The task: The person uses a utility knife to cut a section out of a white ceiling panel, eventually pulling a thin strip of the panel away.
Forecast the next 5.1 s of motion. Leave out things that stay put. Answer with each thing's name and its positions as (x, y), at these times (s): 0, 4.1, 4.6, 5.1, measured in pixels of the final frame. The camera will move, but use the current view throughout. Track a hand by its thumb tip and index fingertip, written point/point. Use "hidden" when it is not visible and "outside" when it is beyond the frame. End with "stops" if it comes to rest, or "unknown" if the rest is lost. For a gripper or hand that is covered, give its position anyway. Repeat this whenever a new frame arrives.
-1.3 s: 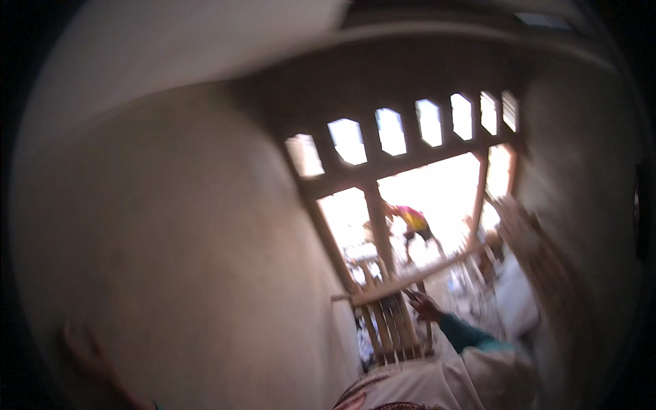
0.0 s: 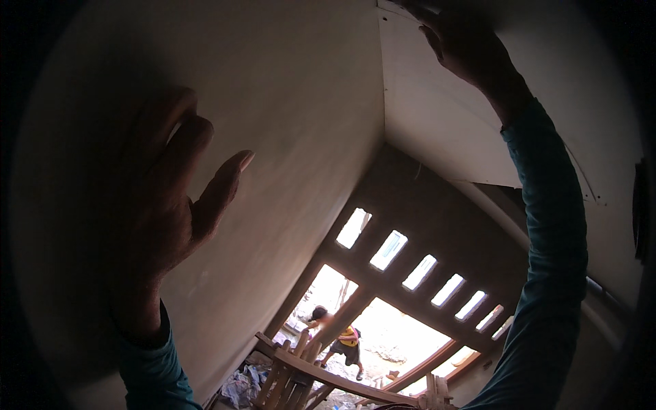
red utility knife: (412, 8) (617, 227) (533, 311) (431, 139)
right hand: (429, 29)/(409, 3) (614, 245)/(616, 223) (530, 323)/(536, 311) (429, 155)/(431, 129)

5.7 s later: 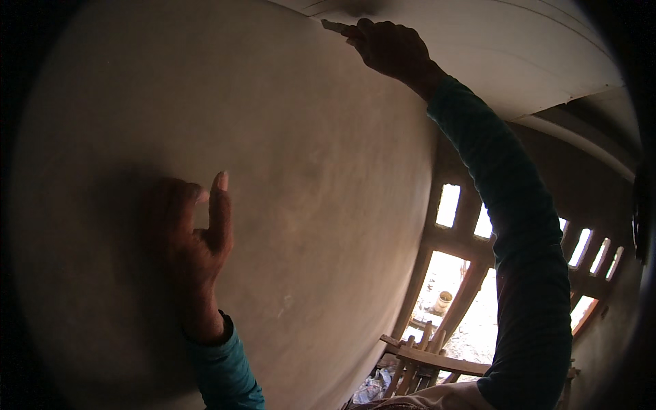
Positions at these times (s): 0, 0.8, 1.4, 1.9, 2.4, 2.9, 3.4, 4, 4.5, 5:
red utility knife: (346, 31) (352, 26) (373, 24) (419, 19) (499, 29) (572, 58) hidden hidden hidden hidden
left hand: (221, 178)/(201, 203) (214, 176)/(199, 201) (211, 179)/(201, 199) (205, 180)/(195, 194) (202, 181)/(192, 193) (192, 183)/(187, 183) (195, 178)/(181, 180) (202, 179)/(184, 176) (229, 185)/(203, 202) (410, 245)/(375, 268)
right hand: (353, 39)/(366, 32) (355, 33)/(373, 31) (377, 32)/(390, 27) (426, 28)/(433, 25) (502, 42)/(502, 37) (572, 73)/(570, 64) unknown

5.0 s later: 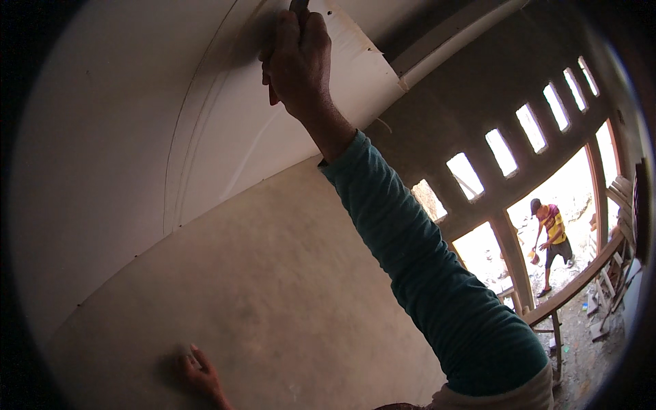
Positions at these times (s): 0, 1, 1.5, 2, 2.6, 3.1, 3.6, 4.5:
red utility knife: (290, 36) (400, 74) (393, 77) (191, 188) (235, 231) (187, 231) (199, 221) (276, 274)
thin white panel strip: (186, 179) (186, 179) (186, 179) (186, 179) (186, 179) (186, 179) (219, 148) (283, 177)
left hand: (191, 349)/(193, 360) (276, 361)/(276, 381) (319, 368)/(321, 391) (199, 365)/(202, 380) (191, 361)/(193, 376) stops
right hand: (284, 19)/(286, 33) (411, 22)/(406, 32) (387, 77)/(385, 80) (205, 199)/(212, 199) (215, 239)/(223, 240) (175, 226)/(179, 221) (183, 219)/(182, 220) (256, 285)/(261, 287)

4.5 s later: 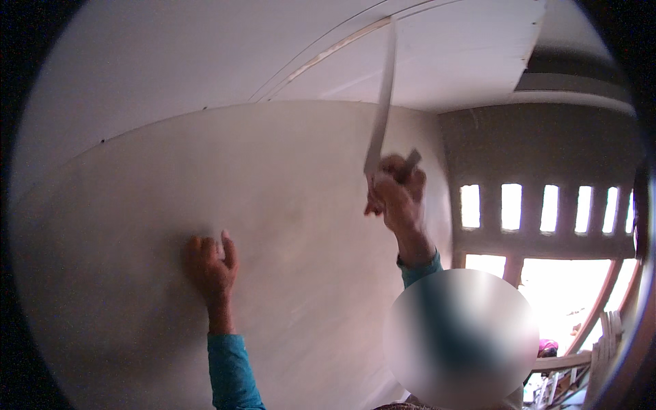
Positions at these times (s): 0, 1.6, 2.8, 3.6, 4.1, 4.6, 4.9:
red utility knife: (401, 172) outside outside outside (510, 403) (439, 148) (400, 63)
right hand: (374, 173)/(375, 177) outside outside (515, 400)/(518, 400) (506, 346)/(505, 348) (426, 117)/(420, 125) (381, 42)/(382, 46)

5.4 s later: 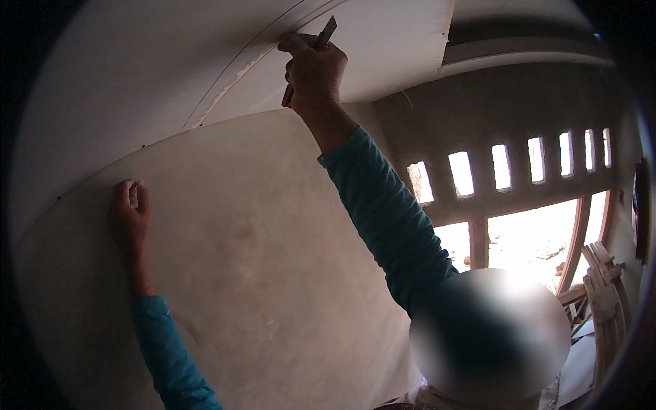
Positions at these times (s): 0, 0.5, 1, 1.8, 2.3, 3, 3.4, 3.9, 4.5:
red utility knife: (312, 57) (308, 60) (312, 63) (316, 56) (326, 54) (385, 64) (479, 95) (525, 135) (585, 169)
thin white panel strip: (318, 15) (318, 15) (318, 15) (318, 15) (329, 3) (357, 11) (450, 0) (506, 16) (608, 91)
right hand: (286, 44)/(285, 46) (286, 41)/(283, 45) (289, 43)/(291, 42) (294, 36)/(296, 41) (296, 35)/(293, 40) (377, 27)/(370, 36) (512, 51)/(498, 61) (574, 99)/(567, 117) unknown

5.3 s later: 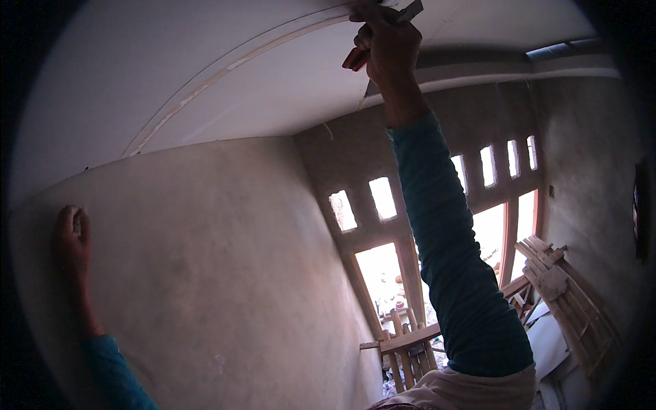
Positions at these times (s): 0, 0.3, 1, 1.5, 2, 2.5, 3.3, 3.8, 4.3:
red utility knife: (382, 34) (383, 34) (366, 42) (408, 52) (420, 9) (422, 10) (393, 33) (383, 33) (394, 88)
right hand: (365, 1)/(359, 14) (363, 2)/(357, 13) outside/(365, 3) (399, 20)/(396, 23) outside outside/(402, 0) (368, 9)/(365, 13) outside/(373, 6) (380, 60)/(381, 70)

